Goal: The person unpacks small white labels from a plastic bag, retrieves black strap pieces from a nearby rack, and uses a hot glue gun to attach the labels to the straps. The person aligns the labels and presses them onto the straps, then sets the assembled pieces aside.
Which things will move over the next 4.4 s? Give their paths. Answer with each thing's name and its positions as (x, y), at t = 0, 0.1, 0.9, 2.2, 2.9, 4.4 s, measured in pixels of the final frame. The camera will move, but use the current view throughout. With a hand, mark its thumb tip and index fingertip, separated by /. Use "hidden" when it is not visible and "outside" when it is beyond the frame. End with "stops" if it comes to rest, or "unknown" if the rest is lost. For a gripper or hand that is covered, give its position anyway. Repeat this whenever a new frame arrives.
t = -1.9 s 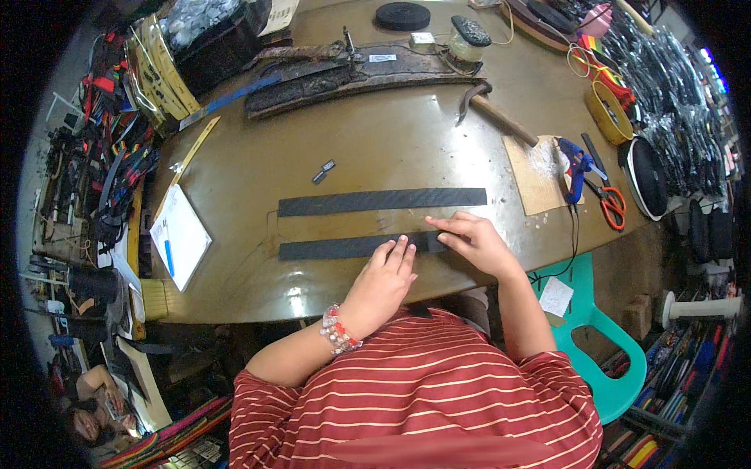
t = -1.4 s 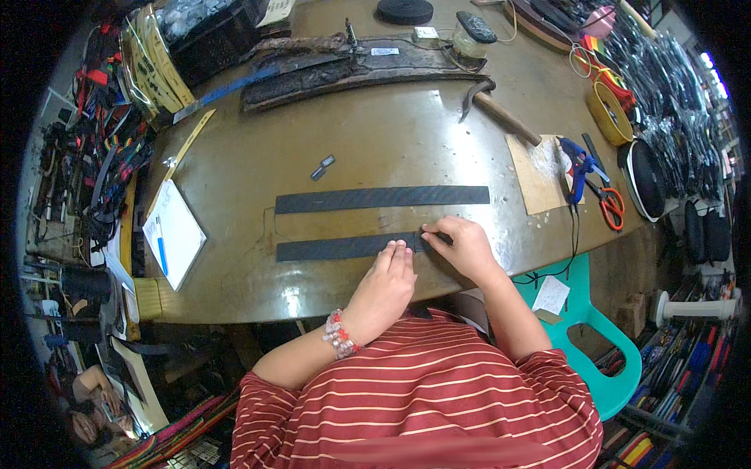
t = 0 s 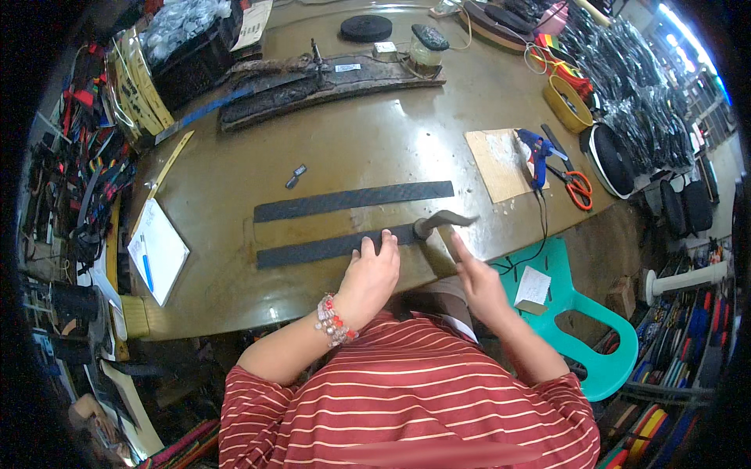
black strap piece: (340, 246) (340, 245) (367, 253) stops
black strap piece: (354, 198) (354, 198) (384, 165) (347, 202) (338, 207) (332, 208)
wooden-handled hammer: (448, 237) (447, 232) (444, 136) stops
left hand: (380, 266)/(390, 236) (380, 266)/(390, 236) (366, 173)/(375, 163) (384, 235)/(380, 213) (381, 237)/(379, 214) (378, 226)/(381, 215)
right hand: (465, 265)/(461, 228) (465, 262)/(460, 225) (463, 143)/(471, 116) (452, 177)/(433, 165) (404, 197)/(398, 192) (452, 159)/(464, 142)

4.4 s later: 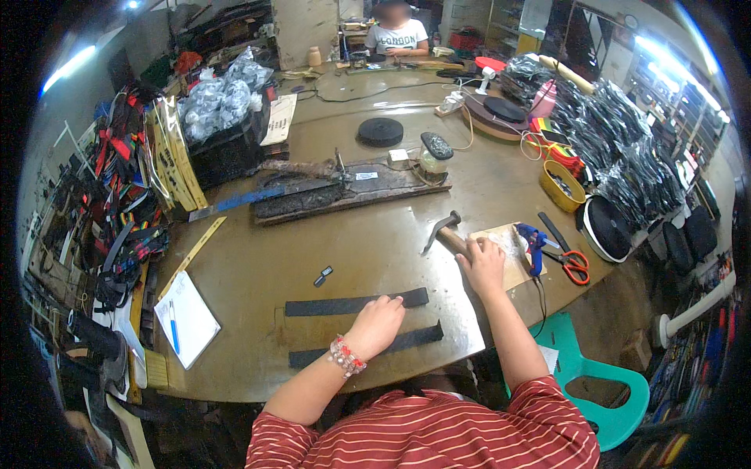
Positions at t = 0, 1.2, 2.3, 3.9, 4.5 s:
black strap piece: (354, 305) (356, 296) (360, 304) (368, 310) (373, 314)
wooden-handled hammer: (454, 242) (449, 241) (446, 293) (465, 263) (465, 263)
left hand: (394, 320)/(396, 310) (394, 314)/(395, 307) (400, 320)/(401, 310) (301, 359)/(301, 348) (320, 311)/(317, 301)
right hand: (459, 258)/(469, 241) (450, 258)/(464, 241) (462, 312)/(453, 285) (464, 314)/(450, 287) (463, 308)/(472, 284)

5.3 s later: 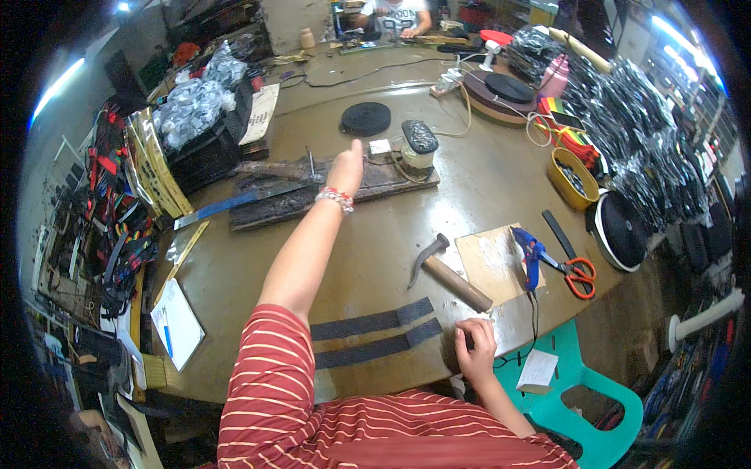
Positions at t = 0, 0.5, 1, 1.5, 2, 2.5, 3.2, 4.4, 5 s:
blue hot glue gun: (530, 250) (532, 248) (487, 222) (376, 298) (374, 295) (377, 294) (502, 232) (513, 255) (513, 255)
white printed label: (351, 255) (365, 305) (321, 280) (319, 273) (327, 275) (332, 280) (343, 291) (333, 276) (360, 313)
white printed label: hidden hidden (352, 316) (352, 316) (352, 316) (352, 316) (352, 316) (343, 297) (313, 316)
left hand: (357, 155)/(356, 152) (361, 295)/(361, 289) (326, 278)/(326, 266) (325, 274)/(322, 256) (333, 279)/(332, 260) (336, 284)/(338, 263) (345, 292)/(350, 272) (339, 279)/(339, 258) (357, 315)/(372, 290)
right hand: (459, 331)/(461, 326) (530, 262)/(547, 259) (484, 229)/(505, 221) (384, 309)/(394, 294) (383, 306)/(393, 291) (385, 306)/(392, 288) (495, 237)/(506, 235) (380, 283)/(365, 273) (384, 295)/(384, 290)

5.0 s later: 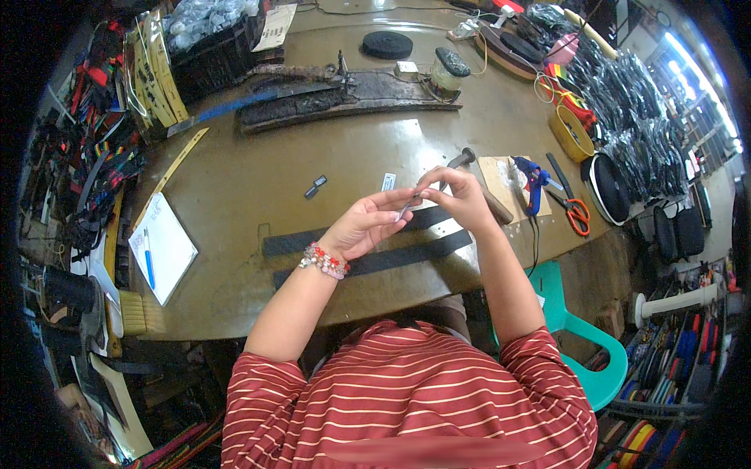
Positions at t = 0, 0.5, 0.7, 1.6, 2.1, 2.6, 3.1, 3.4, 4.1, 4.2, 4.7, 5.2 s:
blue hot glue gun: (533, 177) (533, 177) (533, 177) (533, 177) (533, 177) (531, 175) (459, 186) (434, 212) (502, 170) (543, 169) (541, 179) (541, 179)
white printed label: (411, 203) (416, 216) stops
white printed label: (388, 183) (388, 183) (388, 183) (388, 183) (332, 215) (386, 202) (378, 184) (382, 186) (395, 195) (397, 197) (437, 236) (434, 254)
left hand: (396, 212)/(409, 189) (382, 220)/(387, 217) (381, 218)/(386, 215) (385, 235)/(398, 225) (313, 215)/(322, 206) (360, 209)/(356, 204) (370, 192)/(373, 181) (374, 195)/(378, 180) (378, 202)/(386, 184) (380, 204)/(386, 185) (414, 240)/(428, 220) (413, 259)/(428, 243)
right hand: (421, 195)/(421, 190) (427, 215)/(430, 218) (424, 219)/(427, 223) (426, 217)/(435, 215) (395, 268)/(409, 215) (518, 185)/(533, 183) (456, 205)/(469, 198) (431, 228)/(445, 217) (491, 179)/(501, 180) (532, 171)/(538, 178) (461, 231)/(465, 221) (442, 245)/(444, 237)

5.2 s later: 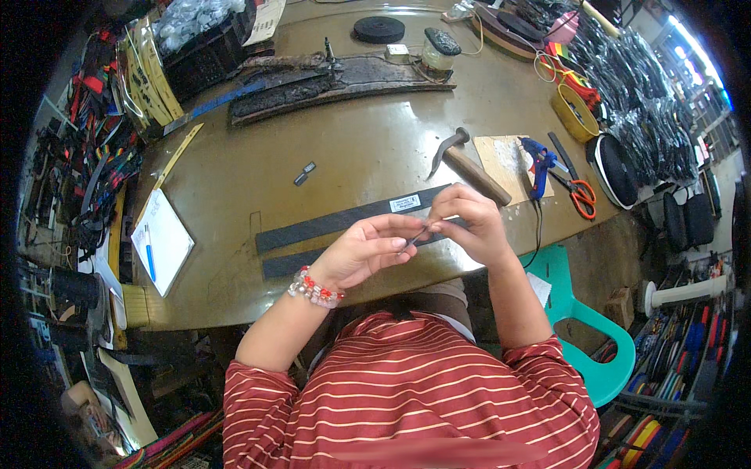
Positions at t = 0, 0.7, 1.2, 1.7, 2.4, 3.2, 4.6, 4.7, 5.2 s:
black strap piece: (299, 261) (299, 261) (299, 261) (299, 261) (371, 218) (375, 187) stops
black strap piece: (350, 217) (350, 217) (350, 217) (350, 217) (328, 206) (353, 188) stops
blue hot glue gun: (540, 158) (540, 158) (540, 158) (540, 158) (540, 158) (540, 158) (407, 188) (407, 189) (541, 163)
white printed label: (405, 203) (405, 203) (405, 203) (405, 203) (336, 162) (349, 139) stops
white printed label: (417, 237) (419, 234) (416, 236) (367, 136) stops
small black tag: (310, 168) (310, 168) (310, 168) (310, 168) (310, 168) hidden (354, 172) (351, 171) (377, 194)
left hand: (399, 243)/(415, 225) (381, 255)/(406, 232) (382, 258)/(409, 235) (378, 261)/(394, 240) (329, 231)/(340, 209) (313, 170)/(309, 168) (344, 172)/(347, 169) (342, 171)/(347, 168) (368, 187)/(375, 187)
right hand: (431, 227)/(432, 219) (430, 232)/(437, 235) (430, 235)/(437, 233) (409, 274)/(422, 217) (356, 195)/(365, 162) (505, 178)/(510, 174) (400, 205)/(419, 193) (400, 209)/(415, 197) (532, 167)/(546, 173)

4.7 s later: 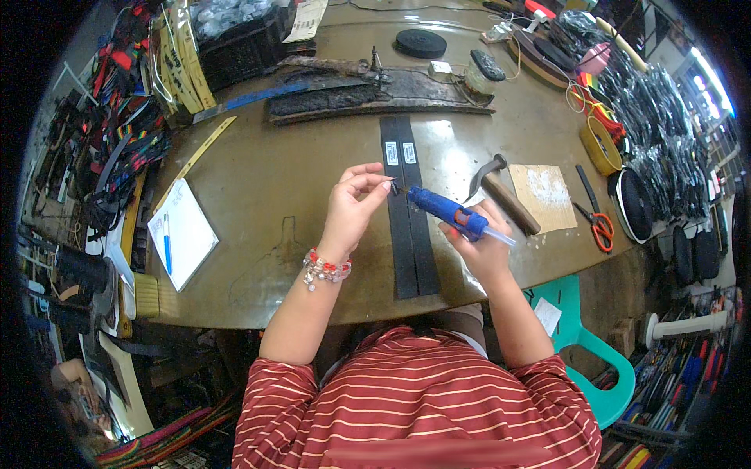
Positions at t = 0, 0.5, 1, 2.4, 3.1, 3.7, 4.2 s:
blue hot glue gun: (451, 212) (567, 194) (571, 197) (571, 197) (571, 197) (570, 184) (476, 227)
small black tag: (395, 188) (421, 214) (464, 277) (427, 282) stops
small black tag: (340, 187) (340, 187) (340, 187) (340, 187) (340, 187) (364, 181) (410, 195)
left hand: (386, 186)/(390, 183) (411, 206)/(417, 206) (456, 266)/(458, 272) (419, 266)/(419, 229) (418, 258)/(417, 222) (359, 184)/(357, 177) (404, 192)/(407, 189)
right hand: (440, 231)/(455, 220) (558, 197)/(569, 203) (467, 267)/(471, 260) (436, 280)/(440, 274) (437, 305)/(432, 282) (561, 193)/(569, 192) (467, 245)/(480, 235)

